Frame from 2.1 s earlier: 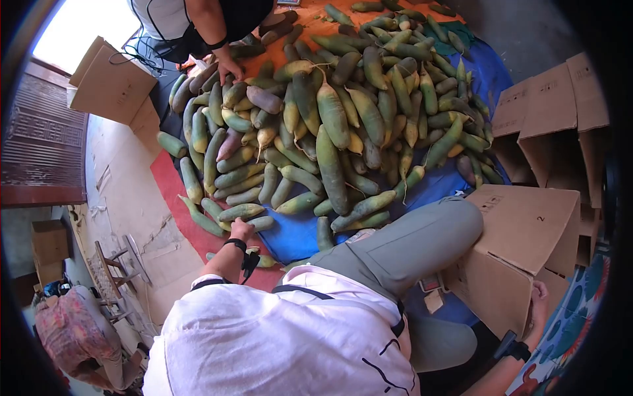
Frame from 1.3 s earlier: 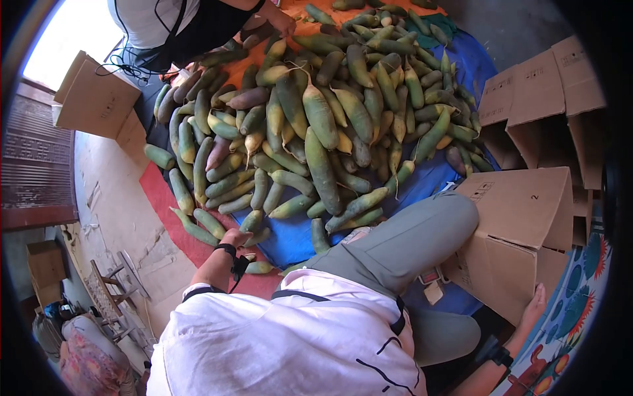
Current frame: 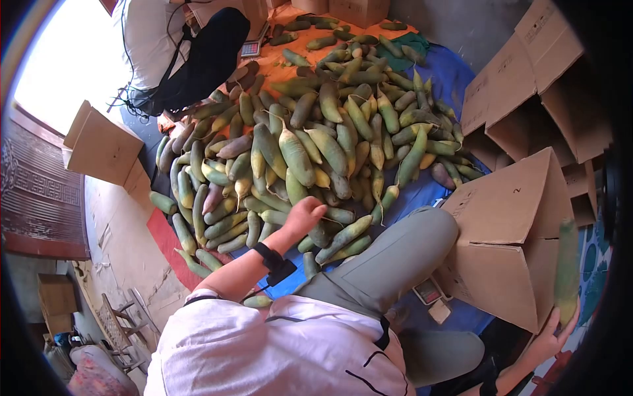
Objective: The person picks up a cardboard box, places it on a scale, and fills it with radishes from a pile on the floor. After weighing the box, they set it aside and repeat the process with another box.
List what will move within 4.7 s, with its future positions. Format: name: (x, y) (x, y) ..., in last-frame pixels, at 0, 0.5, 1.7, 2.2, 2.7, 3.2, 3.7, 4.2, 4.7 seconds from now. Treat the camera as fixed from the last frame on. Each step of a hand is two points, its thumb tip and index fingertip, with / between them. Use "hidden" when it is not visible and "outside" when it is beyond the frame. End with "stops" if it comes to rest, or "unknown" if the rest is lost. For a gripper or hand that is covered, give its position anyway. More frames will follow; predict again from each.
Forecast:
large dark green radish: (303, 201) (306, 208) (380, 235) (436, 297) (570, 294) (540, 294) hidden hidden hidden
long green radish with yellow end: (344, 239) (344, 239) (344, 239) (344, 239) (344, 239) (344, 239) (354, 227) (350, 222) (346, 217)
left hand: (325, 208)/(321, 208) (308, 199)/(288, 196) (367, 254)/(375, 209) (417, 311)/(462, 291) (339, 224)/(342, 202) (320, 256)/(315, 244) (363, 233)/(369, 219) (367, 234)/(363, 222) (344, 228)/(338, 213)
right hand: (562, 309)/(576, 299) (541, 288)/(538, 291) (477, 301)/(507, 265) (444, 344)/(474, 315) unknown

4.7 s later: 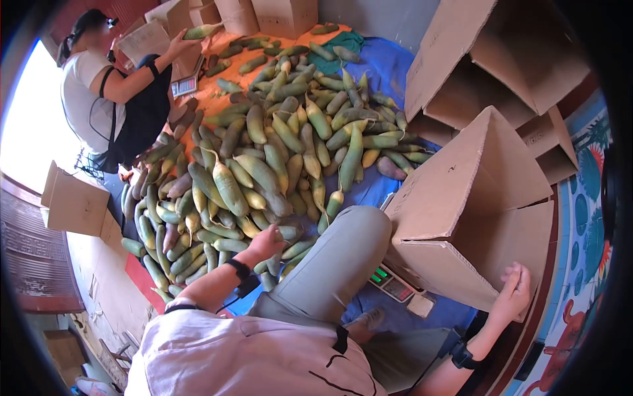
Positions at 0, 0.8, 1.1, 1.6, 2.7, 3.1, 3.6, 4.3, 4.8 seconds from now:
long green radish with yellow end: (286, 234) (351, 323) (439, 302) (518, 293) hidden hidden hidden hidden hidden
long bent green radish: (272, 254) (272, 254) (272, 254) (272, 254) (272, 254) (271, 253) (272, 255) (277, 253) (269, 239)
left hand: (284, 245)/(276, 231) (293, 265)/(314, 251) (316, 253)/(339, 243) (263, 251)/(263, 251) (266, 269)/(259, 273) (272, 274)/(269, 272) (265, 262)/(263, 268) (279, 273)/(272, 279) (255, 255)/(257, 263)
right hand: (518, 269)/(514, 265) (383, 354)/(417, 324) (457, 356)/(483, 336) (521, 286)/(533, 279) (522, 278)/(516, 277) (522, 283)/(515, 282) stops

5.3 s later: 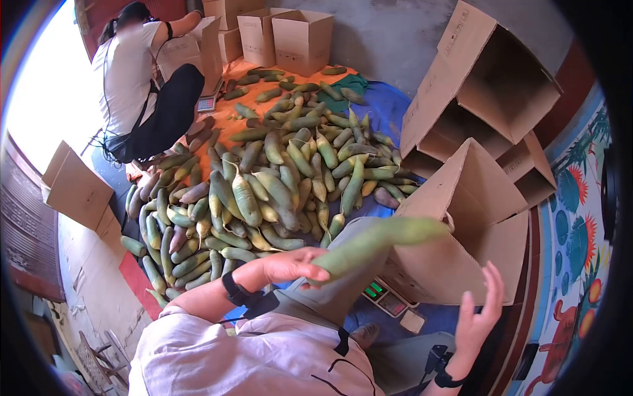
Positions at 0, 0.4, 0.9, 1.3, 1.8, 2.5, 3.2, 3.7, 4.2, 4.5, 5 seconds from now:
long bent green radish: (376, 241) (398, 296) (408, 293) (514, 236) (483, 261) hidden hidden hidden hidden hidden hidden
plump green radish with pale tip: (246, 274) (246, 274) (246, 274) (246, 274) (246, 274) (250, 275) (268, 258) (348, 270) (398, 286) (511, 264) (483, 264)
left hand: (330, 277)/(338, 273) (344, 306)/(358, 302) (356, 282)/(368, 289) (291, 243)/(291, 247) (236, 276)/(235, 276) (253, 280)/(246, 268) (274, 261)/(269, 254) (346, 287)/(365, 262) (365, 291)/(380, 259) (297, 240)/(297, 235) (270, 288)/(265, 276)
right hand: (469, 295)/(487, 270) (438, 322)/(457, 306) (460, 323)/(467, 320) (544, 286)/(540, 283) (497, 260)/(496, 270) (499, 260)/(495, 271) (503, 259)/(499, 266) (388, 280)/(402, 252) (424, 305)/(446, 283) (525, 292)/(537, 285) (490, 266)/(497, 257)

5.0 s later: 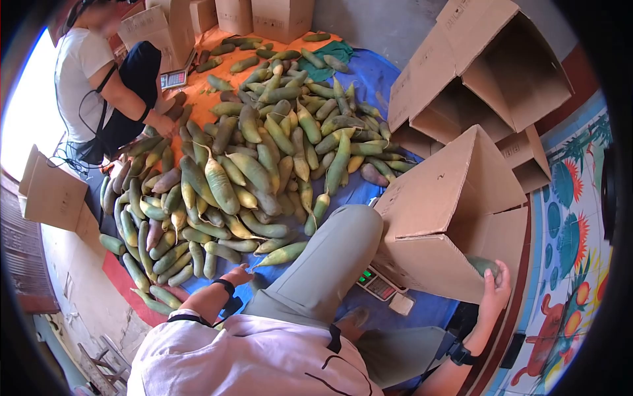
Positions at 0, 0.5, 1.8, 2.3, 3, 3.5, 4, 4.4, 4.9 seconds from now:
thick green and yellow radish with thin root: (258, 283) (258, 283) (258, 271) (285, 203) (367, 288) (378, 296) (500, 266) (489, 268) hidden
left hand: (254, 278)/(248, 265) (262, 276)/(252, 265) (256, 262)/(247, 251) (246, 199)/(247, 195) (319, 254)/(329, 251) (331, 266)/(344, 266) (290, 234)/(298, 233) (268, 238)/(273, 240) (274, 239)/(277, 240)
right hand: (490, 271)/(497, 260) (490, 270)/(484, 268) (494, 271)/(486, 269) (494, 273)/(494, 266) (416, 305)/(415, 301) (437, 307)/(424, 321) (560, 310)/(552, 301) (517, 264)/(507, 271) (498, 276)/(492, 283)

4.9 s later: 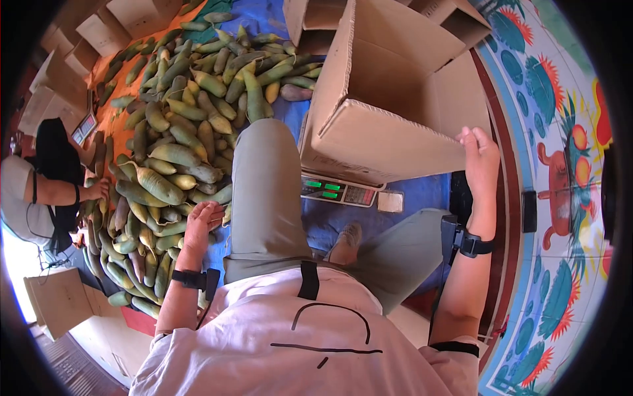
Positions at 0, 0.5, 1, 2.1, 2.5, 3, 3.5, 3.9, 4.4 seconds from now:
tapered olive green radish with long root: (200, 208) (200, 208) (200, 208) (220, 196) (181, 162) (231, 293) (374, 204) (476, 121) hidden
left hand: (211, 203)/(217, 203) (216, 208)/(221, 207) (226, 234)/(225, 232) (228, 197)/(229, 213) (171, 170)/(178, 196) (189, 207)/(192, 241) (216, 201)/(241, 220) (209, 190)/(216, 199) (213, 214)/(216, 217)
right hand: (464, 130)/(463, 142) (496, 194)/(491, 189) (458, 208)/(454, 209) (452, 209)/(452, 210) (454, 210)/(453, 211) (387, 231)/(391, 190) (454, 232)/(443, 191) (507, 143)/(512, 132) (467, 129)/(465, 125)

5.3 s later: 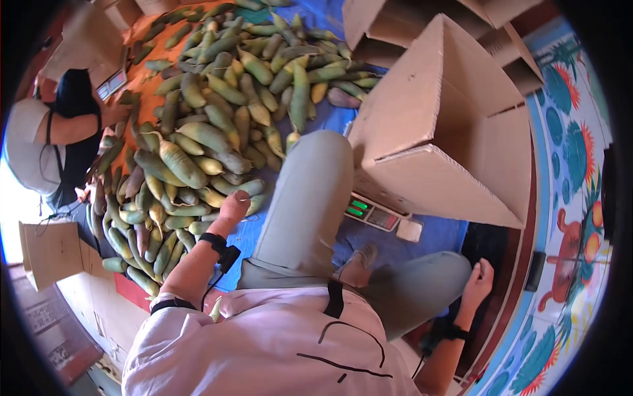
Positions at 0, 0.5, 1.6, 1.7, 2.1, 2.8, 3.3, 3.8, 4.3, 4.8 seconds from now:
curved gray-green radish: (238, 188) hidden (210, 154) (207, 127) (319, 180) (455, 201) (514, 152) hidden hidden hidden
left hand: (247, 200)/(247, 197) (260, 191)/(261, 174) (194, 162)/(185, 144) (167, 145)/(158, 123) (180, 214)/(199, 122) (303, 189)/(345, 135) (251, 163)/(264, 160) (251, 171)/(260, 171) (213, 197)/(223, 194) (228, 197)/(238, 194)
right hand: (480, 265)/(483, 260) (470, 260)/(475, 253) (475, 262)/(482, 254) (483, 262)/(490, 252) (468, 298)/(512, 265) (484, 276)/(523, 240) (528, 186)/(538, 175) (539, 212)/(541, 205) (483, 274)/(484, 271) (462, 274)/(472, 268)

